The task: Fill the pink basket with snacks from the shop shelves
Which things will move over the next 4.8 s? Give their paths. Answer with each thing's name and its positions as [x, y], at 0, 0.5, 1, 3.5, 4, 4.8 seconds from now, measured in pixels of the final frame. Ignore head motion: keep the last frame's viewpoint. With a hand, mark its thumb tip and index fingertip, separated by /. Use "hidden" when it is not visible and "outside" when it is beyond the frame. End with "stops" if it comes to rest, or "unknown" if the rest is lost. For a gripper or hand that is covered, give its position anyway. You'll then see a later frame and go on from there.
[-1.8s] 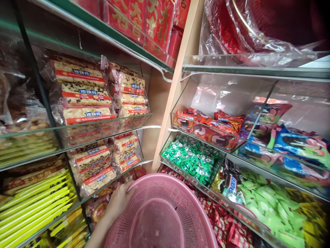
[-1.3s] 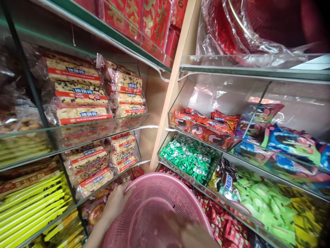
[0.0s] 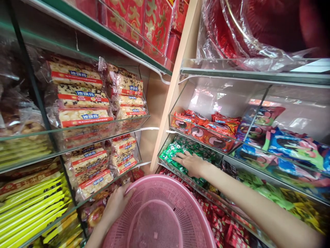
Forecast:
right hand: [193, 172]/[173, 160] [187, 171]/[179, 162] [183, 162]/[180, 155] [149, 246]/[140, 234] [161, 161]/[162, 157] [168, 154]/[170, 143]

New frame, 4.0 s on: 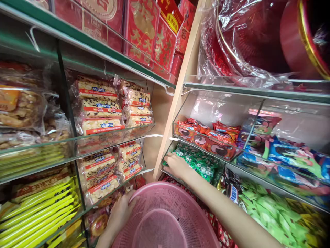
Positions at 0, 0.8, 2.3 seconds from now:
pink plastic basket: [164, 220] [164, 220] [166, 212]
right hand: [166, 168]/[166, 164] [172, 160]/[174, 150] [173, 167]/[172, 162]

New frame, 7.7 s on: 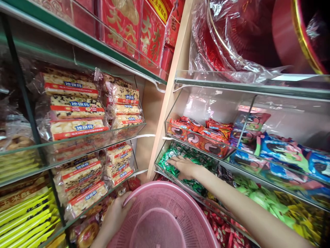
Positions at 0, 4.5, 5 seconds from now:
pink plastic basket: [161, 220] [154, 230] [150, 227]
left hand: [134, 198]/[138, 196] [124, 207]/[127, 208] [157, 195]/[148, 197]

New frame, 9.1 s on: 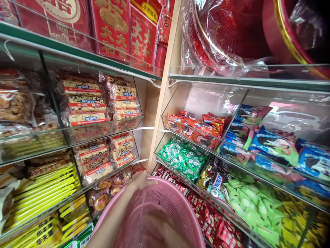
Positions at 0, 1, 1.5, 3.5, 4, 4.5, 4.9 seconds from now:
pink plastic basket: [151, 218] [147, 208] [146, 207] [148, 203] [148, 196] [146, 196] [149, 196]
left hand: [159, 182]/[150, 185] [156, 177]/[149, 179] [155, 175]/[147, 178] stops
right hand: [145, 234]/[139, 219] [172, 149]/[173, 139] [173, 143]/[170, 140] unknown

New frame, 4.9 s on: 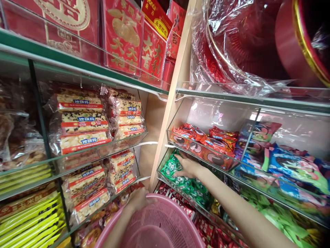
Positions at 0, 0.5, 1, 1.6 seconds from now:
pink plastic basket: [153, 226] [152, 225] [154, 213] [153, 219]
right hand: [176, 175]/[175, 155] [174, 174]/[172, 158] [166, 169]/[174, 148] [172, 165]/[173, 156]

